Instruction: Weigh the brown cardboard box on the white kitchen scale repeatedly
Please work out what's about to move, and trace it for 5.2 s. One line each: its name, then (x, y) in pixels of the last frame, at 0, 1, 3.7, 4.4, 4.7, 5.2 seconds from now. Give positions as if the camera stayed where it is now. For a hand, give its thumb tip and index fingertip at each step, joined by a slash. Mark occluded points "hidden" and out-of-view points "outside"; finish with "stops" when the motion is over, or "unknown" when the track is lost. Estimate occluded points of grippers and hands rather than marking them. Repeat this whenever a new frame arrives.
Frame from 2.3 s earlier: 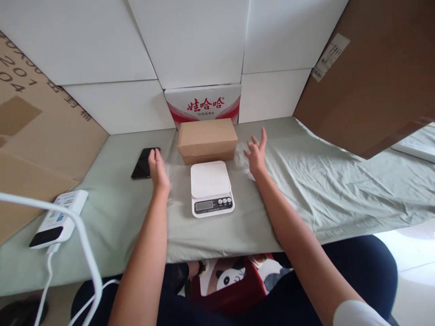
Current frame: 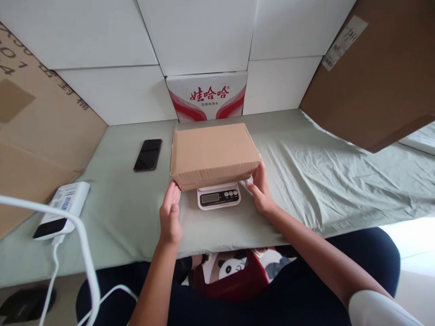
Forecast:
brown cardboard box: (215, 156) (215, 156) (211, 131) (218, 148) (219, 156) (216, 155)
right hand: (246, 182)/(256, 155) (249, 181)/(262, 153) (234, 145)/(241, 124) (244, 171)/(260, 144) (249, 178)/(262, 151) (248, 177)/(260, 151)

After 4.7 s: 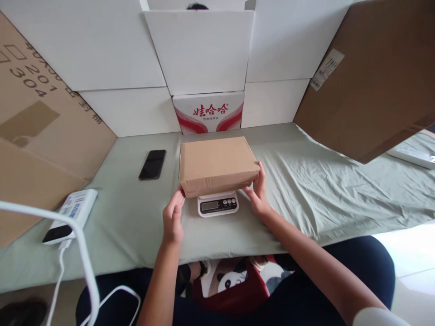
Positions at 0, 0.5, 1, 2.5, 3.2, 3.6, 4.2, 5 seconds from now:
brown cardboard box: (218, 166) (216, 165) (217, 165) (218, 145) (213, 143) stops
left hand: (177, 203)/(182, 186) (175, 203)/(180, 187) (176, 203)/(181, 186) (177, 179)/(181, 163) (185, 156)/(189, 157) (175, 156)/(177, 151) (175, 156)/(178, 150) (181, 154)/(184, 150)
right hand: (245, 187)/(257, 162) (244, 185)/(255, 162) (247, 185)/(256, 162) (249, 166)/(259, 139) (234, 151)/(239, 136) stops

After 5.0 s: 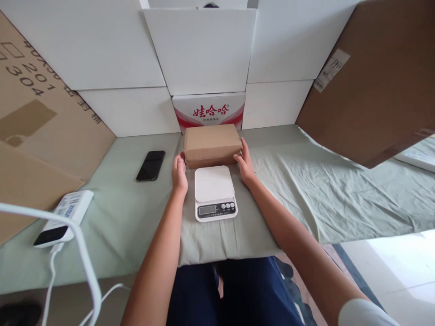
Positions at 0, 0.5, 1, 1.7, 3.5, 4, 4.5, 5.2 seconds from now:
brown cardboard box: (212, 146) (212, 143) (220, 162) (214, 170) (213, 140) (214, 146) stops
left hand: (179, 156)/(183, 151) (176, 157)/(185, 151) (174, 203)/(179, 180) (170, 206)/(176, 185) unknown
right hand: (234, 155)/(241, 138) (231, 156)/(242, 136) (247, 188)/(265, 158) (244, 192)/(254, 164) (237, 156)/(248, 134) (237, 154)/(241, 139) stops

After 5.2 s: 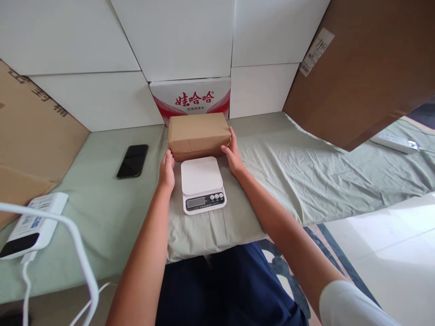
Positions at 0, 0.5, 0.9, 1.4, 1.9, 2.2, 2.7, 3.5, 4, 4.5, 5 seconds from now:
brown cardboard box: (199, 136) (195, 130) (203, 155) (199, 160) (199, 159) (199, 159) (199, 159) (199, 155) (197, 132) (196, 137) (197, 136)
left hand: (167, 150)/(173, 145) (166, 162)/(166, 147) (168, 195)/(164, 173) (160, 194)/(160, 181) (158, 196)/(144, 178) (159, 193)/(147, 176) (159, 192)/(154, 177) (165, 190)/(163, 175) (168, 150)/(170, 146) (170, 151)/(169, 149) (173, 153)/(174, 152)
right hand: (222, 145)/(230, 125) (223, 150)/(236, 124) (233, 179)/(246, 148) (232, 182)/(239, 154) (241, 177)/(249, 151) (243, 169)/(248, 146) (243, 162)/(245, 145) (240, 170)/(239, 147) (223, 141)/(227, 126) (220, 141)/(225, 126) (218, 146)/(223, 131)

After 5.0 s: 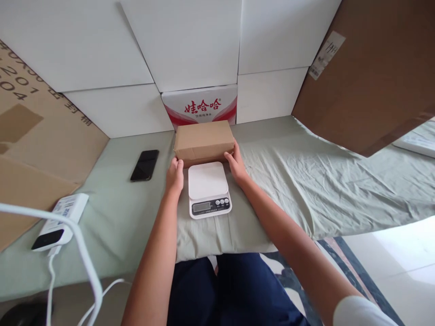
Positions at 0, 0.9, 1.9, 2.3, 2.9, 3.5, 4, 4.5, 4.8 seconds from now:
brown cardboard box: (204, 142) (198, 159) (204, 167) (204, 167) (203, 166) (203, 137) (204, 141) (204, 141) (205, 134)
left hand: (181, 159)/(182, 157) (174, 204)/(168, 183) (180, 202)/(171, 185) (180, 202)/(170, 185) (176, 203)/(157, 183) (175, 153)/(177, 145) (169, 155)/(177, 148) (174, 155)/(181, 150) (172, 160)/(174, 147)
right hand: (224, 152)/(229, 137) (233, 184)/(242, 158) (240, 177)/(241, 162) (240, 177)/(241, 162) (240, 176)/(244, 154) (230, 139)/(233, 123) (229, 144)/(233, 130) (227, 145)/(230, 132) (230, 146)/(236, 127)

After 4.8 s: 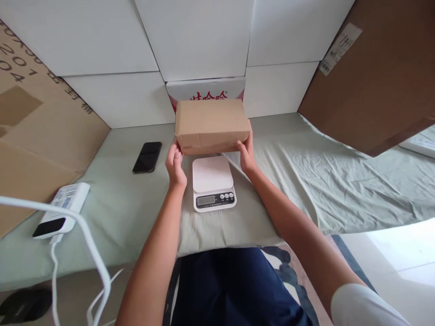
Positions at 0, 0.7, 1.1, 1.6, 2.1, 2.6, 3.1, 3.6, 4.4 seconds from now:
brown cardboard box: (212, 128) (212, 161) (212, 160) (213, 159) (211, 132) (211, 136) (212, 135) (212, 136) (212, 155)
left hand: (178, 152)/(179, 140) (176, 193)/(173, 179) (177, 191)/(172, 179) (181, 193)/(173, 173) (186, 146)/(183, 137) (179, 149)/(175, 140) unknown
right hand: (238, 141)/(243, 122) (249, 179)/(250, 154) (250, 177)/(249, 155) (252, 179)/(255, 151) (238, 140)/(240, 123) (239, 142)/(244, 127) (229, 147)/(242, 128) (227, 148)/(244, 128) unknown

